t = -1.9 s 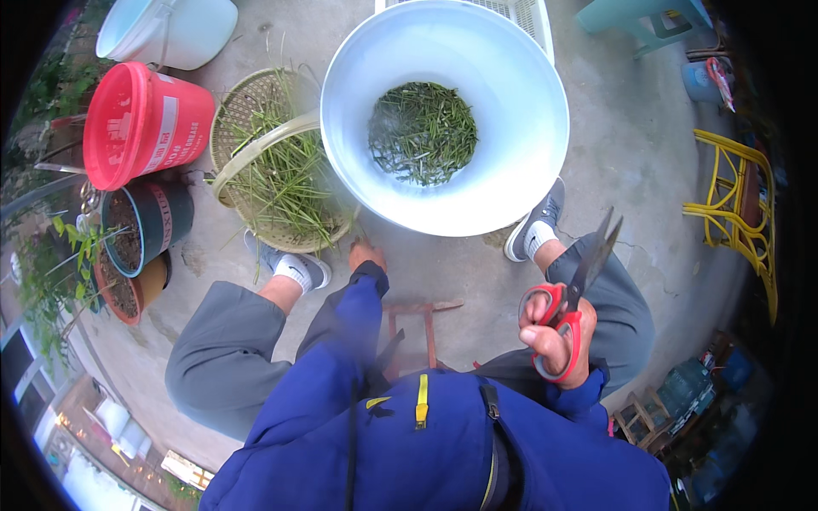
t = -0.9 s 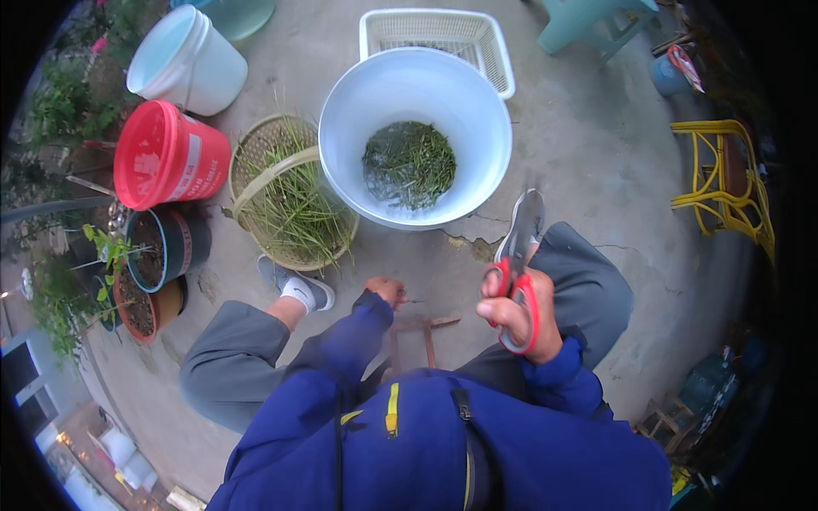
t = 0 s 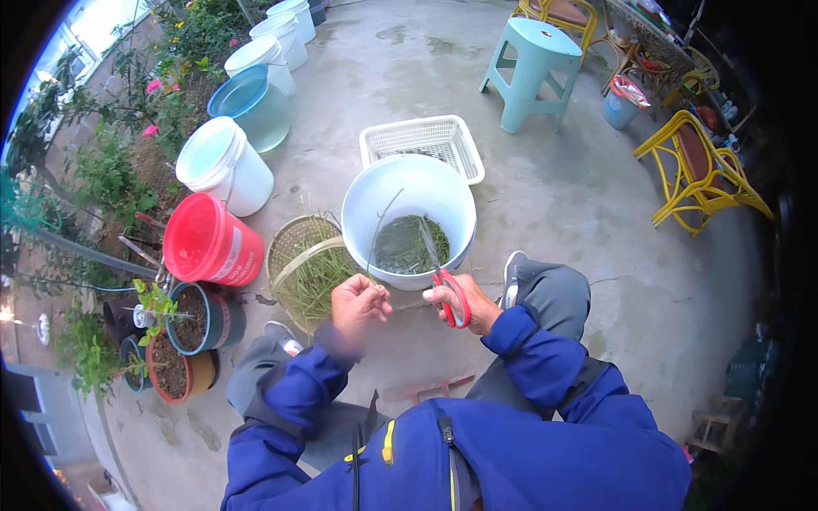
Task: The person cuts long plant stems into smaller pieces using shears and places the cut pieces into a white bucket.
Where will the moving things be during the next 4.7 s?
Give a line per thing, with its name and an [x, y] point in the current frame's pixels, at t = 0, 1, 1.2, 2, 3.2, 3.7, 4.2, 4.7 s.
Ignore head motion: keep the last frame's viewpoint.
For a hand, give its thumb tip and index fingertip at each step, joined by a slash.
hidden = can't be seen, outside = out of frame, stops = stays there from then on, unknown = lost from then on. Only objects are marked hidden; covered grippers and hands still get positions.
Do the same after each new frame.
red-handled scissors: [441, 272] [425, 252] [427, 253] [430, 252] [426, 266] [420, 269] stops
thin curved green stem: [374, 239] [388, 244] [386, 241] [407, 252] [403, 259] [396, 256] [404, 263] [396, 256]
left hand: [381, 286]/[375, 292] [398, 285]/[394, 289] [394, 279]/[391, 284] [409, 292]/[403, 296] [406, 279]/[404, 282] [400, 264]/[397, 269] [408, 268]/[408, 272] [390, 251]/[389, 250]
right hand: [427, 293]/[439, 301] [411, 264]/[425, 278] [414, 265]/[427, 280] [416, 259]/[427, 277] [415, 276]/[426, 289] [410, 281]/[425, 294] [413, 285]/[423, 299] [414, 288]/[435, 296]

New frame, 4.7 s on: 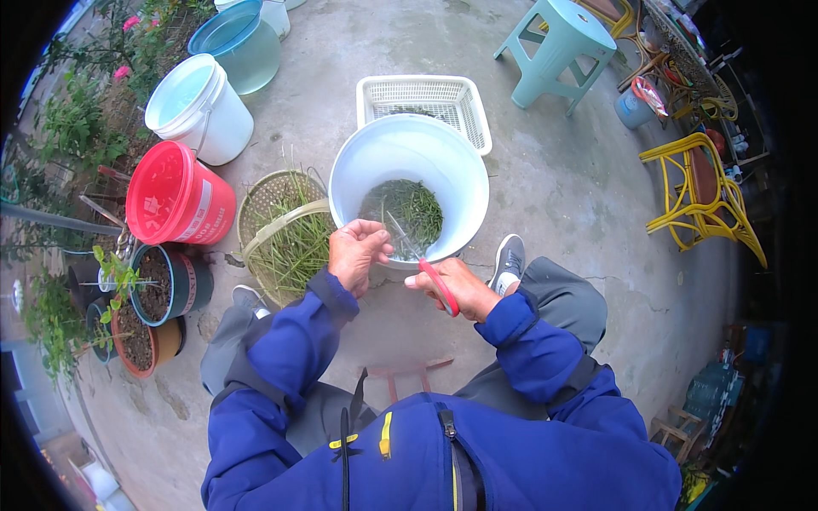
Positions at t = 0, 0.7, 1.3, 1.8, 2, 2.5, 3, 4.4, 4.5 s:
red-handled scissors: [423, 263] [430, 253] [448, 232] [442, 236] [438, 236] [436, 231] [437, 230] [419, 266] [429, 256]
long green stem: hidden hidden hidden hidden [273, 314] [295, 283] [227, 244] [391, 232] [391, 231]
left hand: [385, 231]/[383, 229] [384, 231]/[383, 229] [281, 219]/[293, 225] [258, 275]/[264, 282] [246, 271]/[254, 281] [282, 279]/[287, 279] [196, 278]/[199, 265] [390, 249]/[396, 257] [392, 253]/[398, 261]
right hand: [412, 280]/[435, 291] [417, 269]/[428, 282] [433, 244]/[441, 261] [429, 246]/[437, 265] [426, 248]/[435, 268] [421, 247]/[438, 266] [418, 251]/[433, 266] [408, 295]/[420, 292] [415, 280]/[425, 285]

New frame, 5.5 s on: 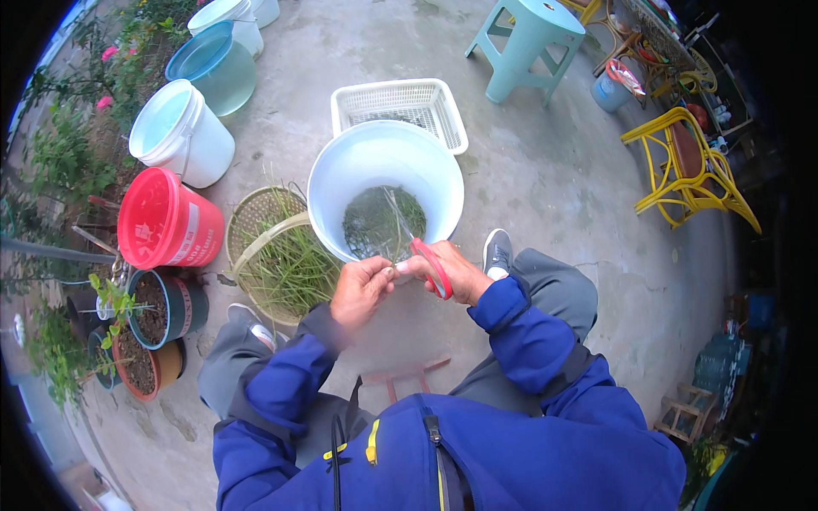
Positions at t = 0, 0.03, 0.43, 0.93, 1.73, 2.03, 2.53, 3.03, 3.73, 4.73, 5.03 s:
red-handled scissors: [417, 244] [417, 243] [416, 254] [420, 255] [415, 256] [416, 257] [417, 258] [405, 263] [409, 267] [416, 249] [414, 250]
long green stem: [397, 239] [398, 240] [391, 253] [393, 254] [388, 251] [387, 253] [382, 246] [384, 246] [390, 251] [381, 255] [381, 268]
left hand: [392, 270]/[399, 278] [392, 270]/[399, 279] [394, 275]/[399, 286] [391, 273]/[395, 282] [384, 262]/[387, 272] [384, 265]/[385, 273] [378, 253]/[384, 263] [385, 249]/[392, 252] [389, 255]/[397, 257] [382, 246]/[388, 246] [387, 253]/[390, 253]
right hand: [403, 263]/[423, 280] [404, 265]/[424, 281] [412, 283]/[425, 287] [414, 283]/[424, 287] [403, 280]/[424, 285] [408, 282]/[424, 291] [408, 284]/[423, 291] [394, 285]/[408, 293] [406, 297]/[417, 301] [406, 276]/[421, 284] [404, 279]/[416, 287]

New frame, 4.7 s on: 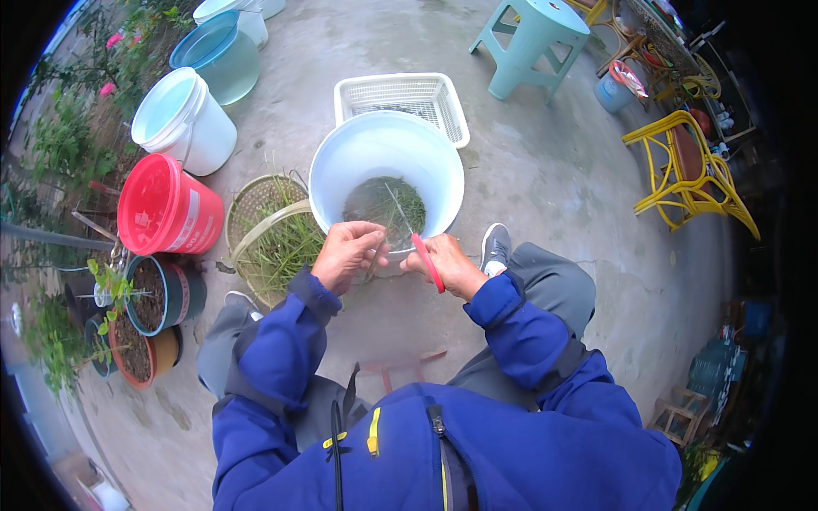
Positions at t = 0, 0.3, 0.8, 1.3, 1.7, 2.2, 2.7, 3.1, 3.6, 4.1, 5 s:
red-handled scissors: [415, 238] [413, 238] [412, 246] [414, 246] [406, 250] [413, 243] [412, 243] [412, 249] [402, 253] [411, 241] [414, 241]
long green stem: [381, 243] [380, 256] [389, 259] [380, 254] [379, 255] [385, 258] [391, 240] [387, 240] [381, 232] [393, 225] [370, 213]
left hand: [381, 233]/[388, 234] [386, 241]/[390, 241] [393, 247]/[398, 245] [383, 236]/[386, 237] [381, 230]/[385, 232] [391, 243]/[391, 242] [391, 244]/[393, 248] [385, 241]/[389, 245] [379, 230]/[384, 237] [387, 242]/[391, 247] [367, 223]/[374, 229]

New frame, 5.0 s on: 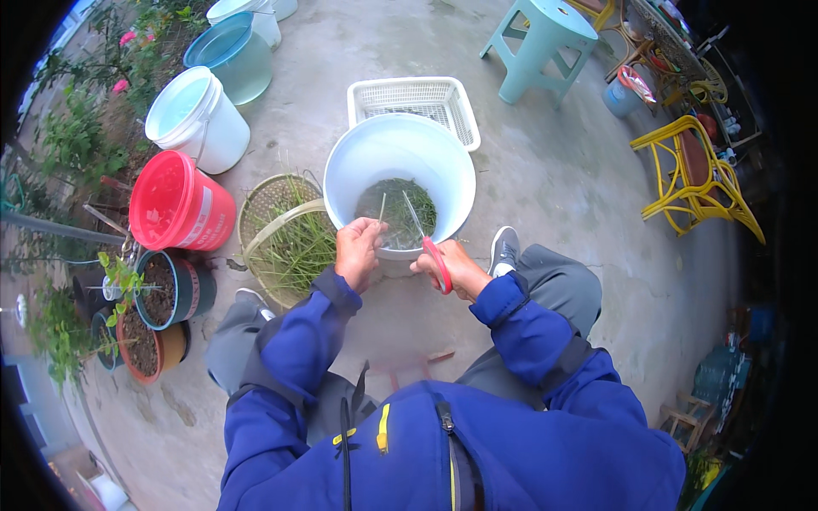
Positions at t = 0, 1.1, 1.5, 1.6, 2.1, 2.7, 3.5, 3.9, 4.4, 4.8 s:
red-handled scissors: [426, 241] [420, 250] [421, 245] [420, 248] [412, 259] [419, 250] [427, 239] [433, 234] [461, 266] [435, 294]
long green stem: [382, 213] [398, 236] [384, 220] [379, 217] [382, 223] [398, 219] hidden hidden hidden hidden
left hand: [379, 223]/[386, 229] [398, 241]/[405, 235] [380, 226]/[383, 219] [376, 222]/[378, 214] [380, 222]/[375, 219] [393, 232]/[394, 228] [369, 208]/[391, 213] [317, 203]/[387, 202] [260, 243]/[270, 259] [261, 277]/[262, 277]
right hand: [413, 265]/[428, 273] [414, 279]/[425, 282] [415, 274]/[426, 280] [414, 277]/[426, 283] [410, 292]/[429, 293] [411, 280]/[426, 285] [417, 266]/[427, 273] [421, 261]/[430, 267] [444, 293]/[450, 291] [421, 324]/[429, 321]

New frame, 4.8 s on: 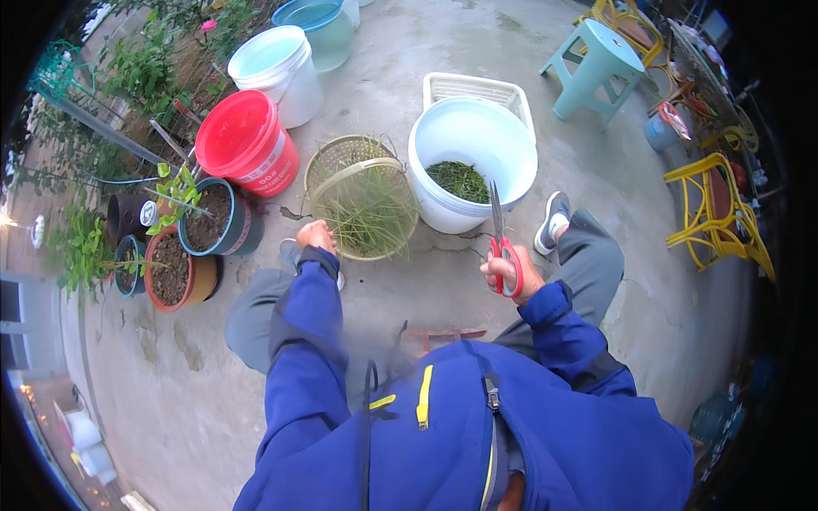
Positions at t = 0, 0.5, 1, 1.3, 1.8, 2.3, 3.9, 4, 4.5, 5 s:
red-handled scissors: [500, 240] [502, 249] [498, 260] [503, 265] [504, 267] [528, 256] [500, 176] [497, 179] [485, 179] [483, 186]
green stems with a thick stub: hidden hidden [369, 241] [375, 256] [386, 258] [455, 190] [435, 145] [432, 149] [455, 166] [455, 174]
left hand: [319, 221]/[320, 222] [353, 233]/[358, 234] [364, 238]/[367, 230] [364, 242]/[365, 240] [392, 248]/[394, 246] [459, 257]/[463, 251] [432, 127]/[433, 133] [430, 129]/[430, 136] [458, 156]/[456, 162] [458, 166]/[457, 172]
right hand: [484, 266]/[489, 266] [488, 269]/[493, 270] [484, 281]/[488, 277] [486, 287]/[490, 284] [488, 287]/[492, 283] [512, 271]/[516, 271] [492, 190]/[497, 204] [488, 193]/[493, 207] [474, 193]/[490, 209] [476, 201]/[486, 219]

